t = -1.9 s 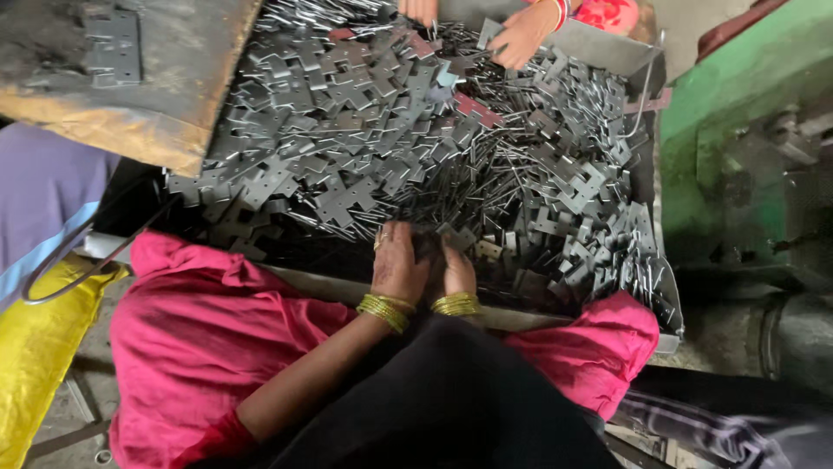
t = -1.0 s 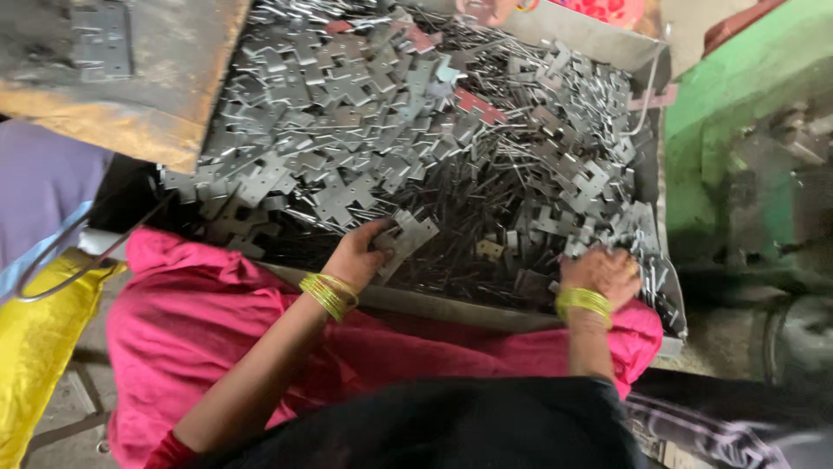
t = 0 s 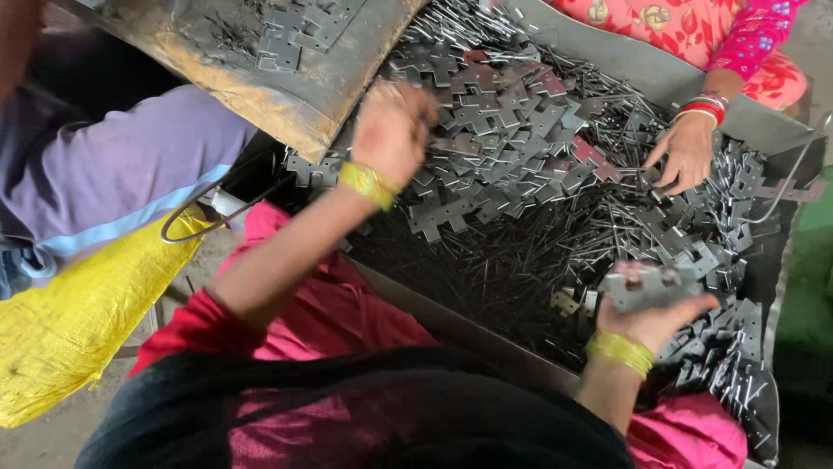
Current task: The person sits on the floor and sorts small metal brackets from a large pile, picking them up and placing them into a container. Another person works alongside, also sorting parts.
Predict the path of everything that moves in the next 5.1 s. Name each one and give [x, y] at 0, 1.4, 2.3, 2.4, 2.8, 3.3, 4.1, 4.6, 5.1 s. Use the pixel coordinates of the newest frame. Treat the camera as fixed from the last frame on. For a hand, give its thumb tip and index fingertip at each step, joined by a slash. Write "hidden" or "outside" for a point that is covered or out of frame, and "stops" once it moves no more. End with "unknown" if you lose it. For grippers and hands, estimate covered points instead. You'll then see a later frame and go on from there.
grey metal hinge bracket: [655, 287] [446, 253] [378, 190] [371, 144] [300, 15] [292, 43] [292, 43] [292, 43] hidden
grey metal hinge bracket: hidden hidden [496, 266] [497, 264] [553, 251] [516, 240] [504, 270] [504, 269] [468, 255]
left hand: [415, 131]/[426, 116] [432, 250]/[433, 230] [375, 193]/[367, 170] [373, 155]/[362, 127] [327, 41]/outside [442, 215]/[440, 198] [420, 209]/[415, 193] [501, 273]/[492, 224] [468, 261]/[469, 249]
right hand: [700, 282]/[662, 271] [607, 299]/[646, 313] [505, 279]/[522, 247] [501, 278]/[520, 244] [528, 246]/[532, 258] [510, 253]/[526, 242] [510, 259]/[511, 251] [526, 259]/[506, 246] [565, 305]/[566, 283]

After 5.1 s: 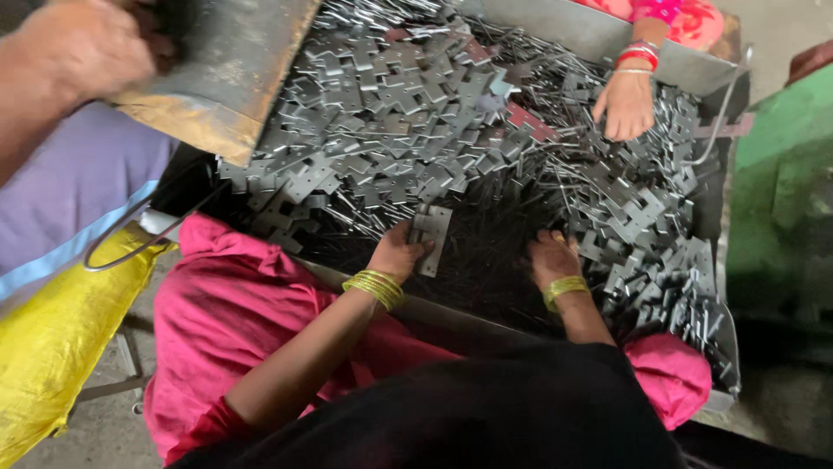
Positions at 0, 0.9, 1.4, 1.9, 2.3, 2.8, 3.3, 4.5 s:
grey metal hinge bracket: [431, 238] [224, 49] [224, 49] [224, 49] [224, 49] hidden hidden hidden
grey metal hinge bracket: hidden hidden [458, 260] [472, 246] [514, 231] [512, 237] [467, 232] [191, 54]
notched metal hinge leaf: hidden hidden hidden hidden [413, 181] [407, 208] hidden hidden
left hand: [431, 244]/[431, 232] [324, 140]/[324, 105] [386, 201]/[389, 191] [376, 206]/[378, 195] [417, 190]/[414, 178] [391, 189]/[398, 179] [457, 216]/[453, 198] [421, 218]/[417, 206]
right hand: [535, 273]/[532, 251] [487, 250]/[499, 246] [484, 261]/[472, 251] [466, 252]/[485, 234] [504, 245]/[509, 251] [504, 220]/[513, 217] [501, 221]/[478, 219] [470, 253]/[477, 229]

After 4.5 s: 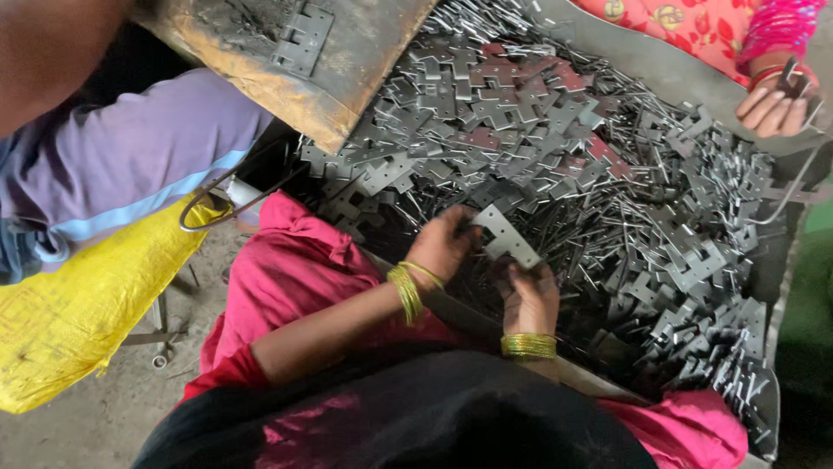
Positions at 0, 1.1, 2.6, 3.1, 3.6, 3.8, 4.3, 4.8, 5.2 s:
grey metal hinge bracket: [505, 237] [553, 132] hidden hidden hidden hidden hidden hidden hidden
grey metal hinge bracket: hidden hidden [549, 266] [479, 255] [323, 7] [358, 38] [389, 66] [372, 53] hidden
grey metal hinge bracket: hidden hidden hidden hidden [575, 273] [531, 253] [517, 253] [511, 252] [543, 242]
left hand: [480, 231]/[476, 217] [492, 191]/[499, 173] [550, 272]/[543, 245] [476, 247]/[479, 241] [344, 12]/[321, 16] [407, 130]/[407, 64] [387, 120]/[379, 88] [358, 76]/[342, 52] [449, 194]/[445, 187]
right hand: [518, 272]/[527, 250] [545, 272]/[556, 278] [564, 276]/[536, 272] [652, 315]/[685, 315] [567, 269]/[574, 262] [545, 265]/[549, 257] [512, 270]/[521, 262] [496, 274]/[533, 258] [531, 255]/[558, 234]

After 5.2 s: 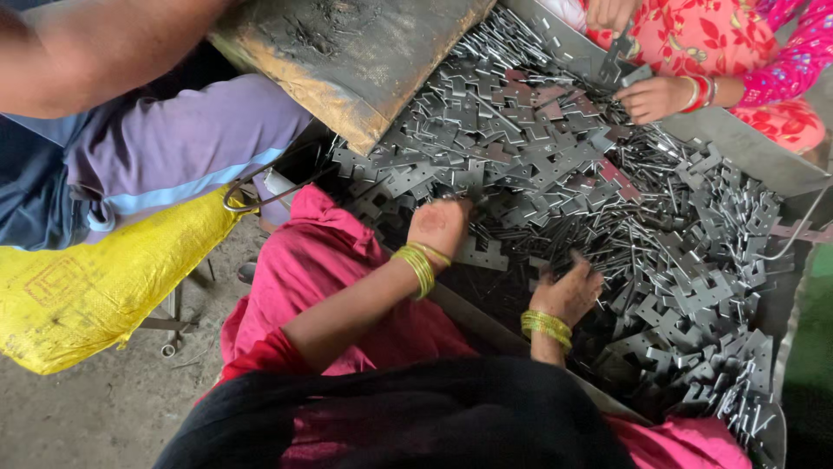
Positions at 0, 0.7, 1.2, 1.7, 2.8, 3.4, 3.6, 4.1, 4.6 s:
grey metal hinge bracket: [553, 264] [536, 292] [549, 249] [568, 237] [375, 32] [351, 44] stops
notched metal hinge leaf: [469, 182] [464, 212] [471, 214] [460, 220] hidden hidden hidden hidden hidden
grey metal hinge bracket: hidden hidden hidden hidden hidden [581, 264] [531, 265] [535, 271] [501, 270]
left hand: [466, 209]/[463, 202] [474, 246]/[476, 228] [465, 227]/[462, 218] [450, 195]/[449, 192] [371, 53]/[361, 41] [459, 194]/[459, 184] [435, 222]/[453, 218] [434, 237]/[431, 227] [467, 277]/[471, 243]
right hand: [541, 275]/[569, 257] [580, 264]/[573, 271] [535, 256]/[553, 262] [615, 228]/[593, 228] [521, 281]/[545, 271] [562, 254]/[562, 267] [522, 278]/[538, 284] [553, 257]/[547, 255] [508, 256]/[493, 257]

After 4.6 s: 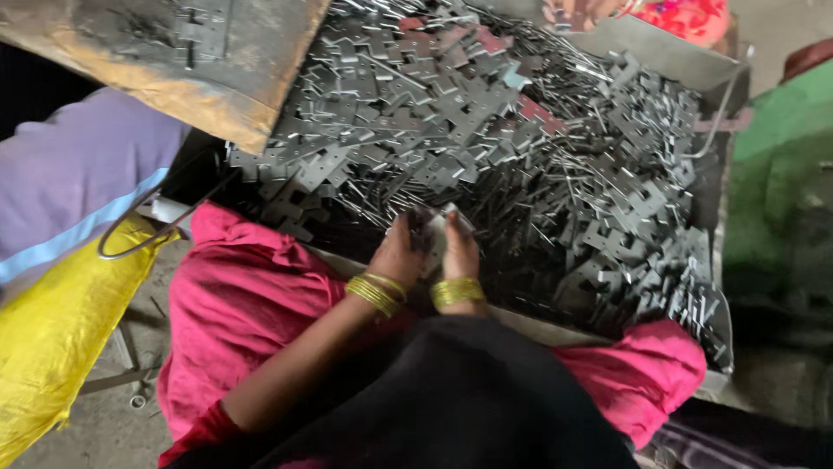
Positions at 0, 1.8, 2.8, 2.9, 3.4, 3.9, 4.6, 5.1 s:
grey metal hinge bracket: [440, 234] [197, 14] [197, 14] [197, 14] [197, 14] [197, 14] hidden hidden
grey metal hinge bracket: hidden hidden [523, 256] [522, 263] [493, 243] [403, 213] [278, 9] [230, 12]
left hand: [416, 246]/[412, 210] [413, 195]/[412, 191] [458, 230]/[450, 216] [462, 231]/[447, 226] [488, 253]/[473, 233] [395, 224]/[398, 211] [292, 42]/[264, 15] [387, 157]/[393, 128]
right hand: [452, 214]/[439, 218] [486, 194]/[506, 207] [524, 240]/[525, 241] [521, 242]/[520, 243] [517, 226]/[503, 239] [573, 220]/[582, 214] [560, 219]/[554, 220] [492, 222]/[512, 229]

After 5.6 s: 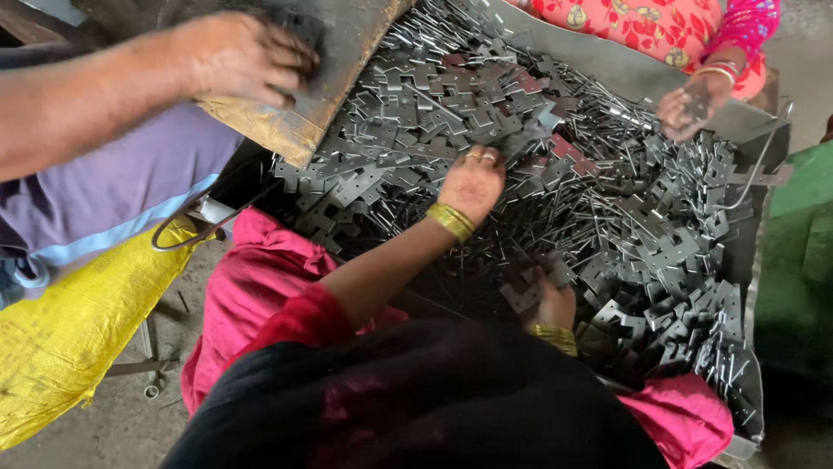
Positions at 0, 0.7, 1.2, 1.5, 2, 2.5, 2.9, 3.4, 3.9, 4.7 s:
grey metal hinge bracket: [536, 280] [505, 261] [461, 252] [449, 240] [267, 19] [254, 33] [254, 33] hidden hidden hidden
grey metal hinge bracket: hidden hidden hidden hidden [519, 254] [571, 259] [513, 245] [517, 239] [522, 265] [452, 234]
left hand: [492, 174]/[494, 164] [498, 264]/[482, 233] [453, 254]/[453, 245] [445, 236]/[443, 225] [295, 49]/[273, 31] [437, 174]/[445, 166] [448, 215]/[444, 213] [428, 235]/[427, 221] [439, 232]/[440, 221] [442, 244]/[442, 226]
right hand: [541, 270]/[540, 261] [525, 257]/[504, 246] [598, 264]/[601, 266] [546, 275]/[553, 278] [529, 266]/[532, 257] [572, 255]/[577, 242] [506, 261]/[517, 263] [505, 246]/[517, 249] [545, 252]/[538, 247] [581, 276]/[588, 272]

